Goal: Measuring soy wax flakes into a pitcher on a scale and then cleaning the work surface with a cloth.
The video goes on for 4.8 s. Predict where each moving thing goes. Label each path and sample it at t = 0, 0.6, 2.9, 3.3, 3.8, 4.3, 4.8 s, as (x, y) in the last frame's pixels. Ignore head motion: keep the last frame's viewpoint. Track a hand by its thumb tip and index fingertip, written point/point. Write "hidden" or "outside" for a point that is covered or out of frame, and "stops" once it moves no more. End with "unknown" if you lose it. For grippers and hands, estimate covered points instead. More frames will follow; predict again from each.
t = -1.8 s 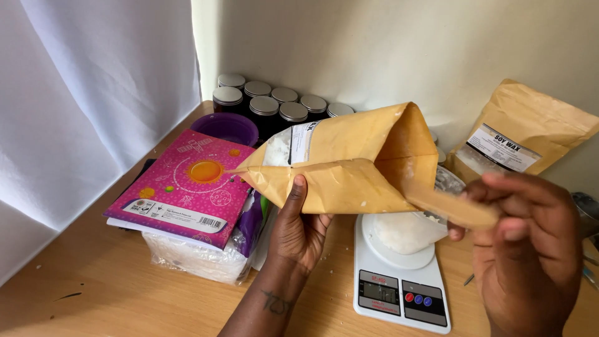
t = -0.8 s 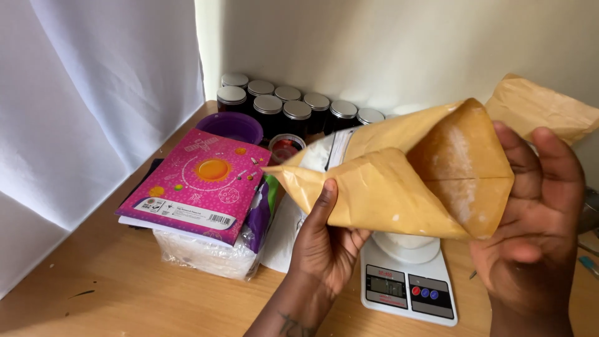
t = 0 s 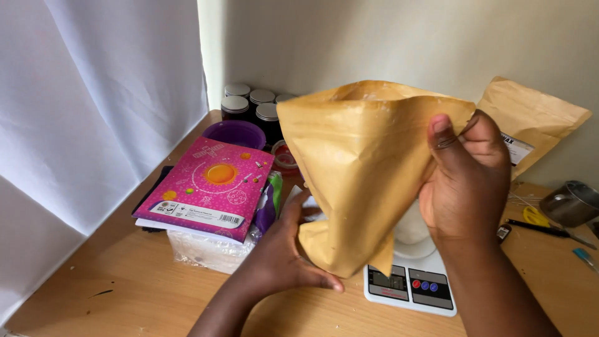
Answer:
tan soy wax pouch: (360, 173) (366, 185) (554, 115) (496, 129) (490, 125) stops
clear plastic pitcher: (412, 225) (412, 225) (412, 225) (412, 225) (412, 225) (412, 225) (436, 195)
left hand: (337, 290)/(308, 189) (329, 230)/(327, 174) (358, 190)/(362, 192) (344, 219)/(348, 218) (342, 217)/(352, 222) (342, 206)/(359, 223) (370, 232)/(386, 243)
right hand: (438, 119)/(441, 110) (452, 136)/(448, 137) (556, 151)/(557, 163) (483, 163)/(500, 156) (461, 170)/(471, 177) (514, 197)/(514, 198) (453, 251)/(448, 241)

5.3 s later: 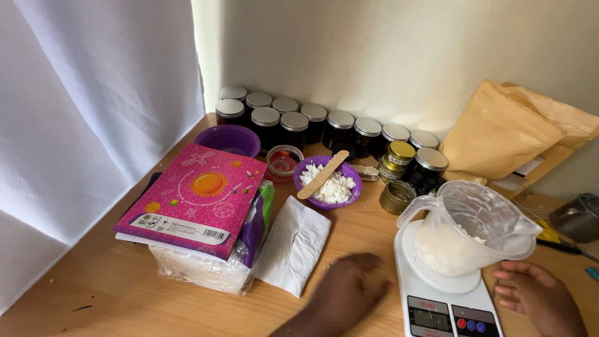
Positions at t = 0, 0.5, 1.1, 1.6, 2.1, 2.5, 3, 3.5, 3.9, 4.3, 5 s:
folded white paper towel: (294, 245) (297, 209) (215, 174) (211, 186) stops
crumpled white wipe: hidden hidden (287, 241) (334, 232) (346, 247) (347, 246) (348, 264) (347, 263) (333, 245) (328, 241) (349, 247)
left hand: (389, 282)/(382, 266) (303, 227)/(302, 235) (229, 200)/(225, 192) (351, 230)/(338, 226) (323, 241)/(322, 233) (324, 243)/(325, 241) (329, 247)/(330, 245) (344, 251)/(335, 250) (316, 219)/(316, 219) (308, 214)/(322, 213) (325, 240)/(317, 233)
right hand: (508, 267)/(502, 268) outside/(582, 268) (296, 246)/(290, 221) (339, 231)/(340, 243) (375, 234)/(368, 244) (363, 241)/(361, 238) (348, 256)/(355, 237) (351, 266)/(348, 241) (370, 272)/(365, 229) (311, 298)/(340, 309) (368, 241)/(364, 228)

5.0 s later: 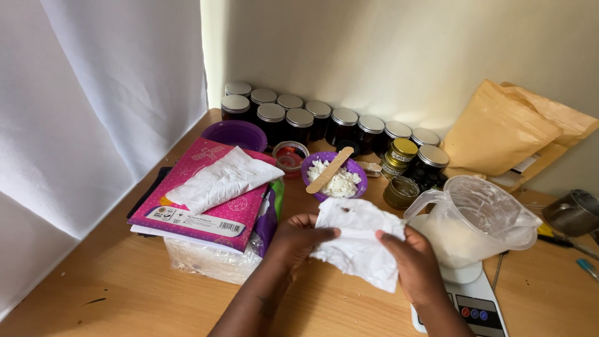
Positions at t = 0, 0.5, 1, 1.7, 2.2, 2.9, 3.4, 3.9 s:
crumpled white wipe: (359, 242) (374, 230) (415, 219) (377, 195) (354, 235) (314, 261) (362, 263) (347, 223)
left hand: (339, 234)/(330, 227) (332, 218)/(322, 212) (318, 218)/(318, 214) (303, 206)/(314, 211) (304, 199)/(330, 206) (276, 210)/(321, 212) (283, 217)/(324, 216) (262, 206)/(308, 208)
right hand: (380, 235)/(375, 223) (398, 223)/(388, 202) (403, 219)/(411, 211) (368, 214)/(357, 200) (361, 257)/(340, 239) (313, 262)/(304, 264) (392, 263)/(368, 251) (358, 228)/(345, 220)

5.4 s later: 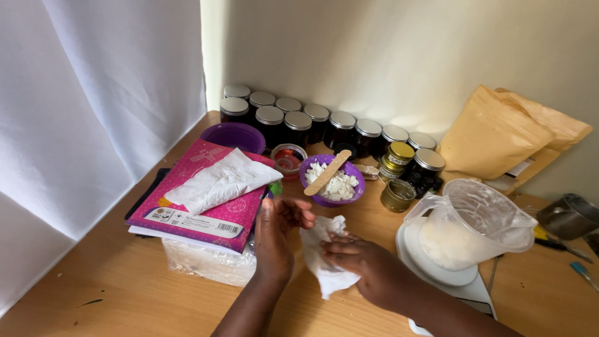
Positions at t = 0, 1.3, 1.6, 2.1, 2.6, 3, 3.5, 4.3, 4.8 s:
crumpled white wipe: (328, 255) (370, 312) (368, 298) (354, 298) (373, 281) (383, 268) outside (350, 265) (343, 239)
left hand: (264, 202)/(307, 207) (348, 287)/(363, 282) (336, 268)/(347, 267) (338, 248)/(345, 247) (334, 246)/(341, 247) (332, 243)/(338, 245) (330, 229)/(338, 235) (340, 257)/(357, 260) (352, 244)/(351, 247)
right hand: (361, 272)/(321, 253) (375, 278)/(362, 269) (346, 316)/(356, 277) (358, 307)/(339, 297) (375, 282)/(371, 266) (390, 267)/(382, 252) outside (357, 257)/(354, 244) (349, 276)/(334, 247)

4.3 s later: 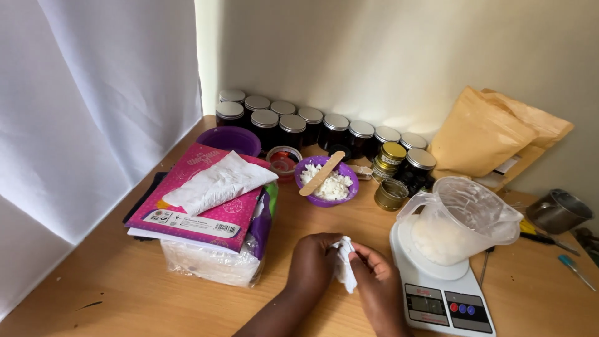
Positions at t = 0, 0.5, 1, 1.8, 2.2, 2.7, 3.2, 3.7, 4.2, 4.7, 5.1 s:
crumpled white wipe: (344, 263) (338, 238) (359, 243) (339, 244) (357, 226) (350, 236) (355, 213) (305, 234) (325, 244) (346, 254) (365, 263)
left hand: (334, 256)/(351, 258) (346, 243)/(345, 246) (359, 242)/(365, 247) (317, 210)/(356, 232) (315, 212)/(354, 227) (295, 206)/(314, 215) (298, 204)/(318, 219) (274, 194)/(300, 206) (304, 206)/(314, 221) (354, 239)/(343, 262) (367, 261)/(370, 267)
right hand: (351, 256)/(348, 243) (343, 273)/(329, 246) (370, 252)/(361, 233) (352, 262)/(335, 238) (368, 253)/(358, 220) (361, 264)/(351, 232) (354, 228)/(351, 218) (307, 257)/(299, 239) (282, 226)/(282, 227) unknown

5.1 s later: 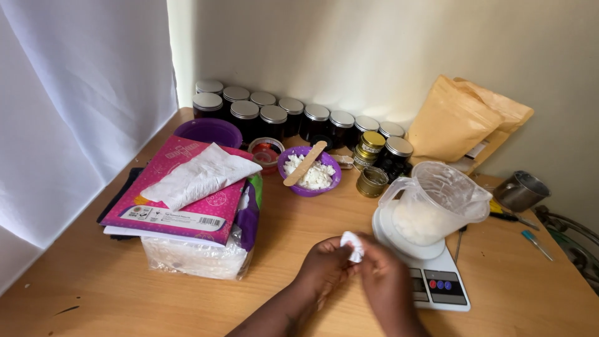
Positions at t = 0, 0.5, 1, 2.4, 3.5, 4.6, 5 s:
crumpled white wipe: (352, 246) (346, 233) (337, 238) hidden (331, 217) (347, 254) hidden
left hand: (354, 245)/(357, 250) (283, 203)/(319, 216) (278, 201)/(296, 204) (281, 199)/(305, 208) (314, 207)/(331, 205) (354, 255)/(335, 193) (339, 239)/(336, 191)
right hand: (362, 254)/(356, 234) (356, 249)/(349, 232) (356, 264)/(334, 235) unknown

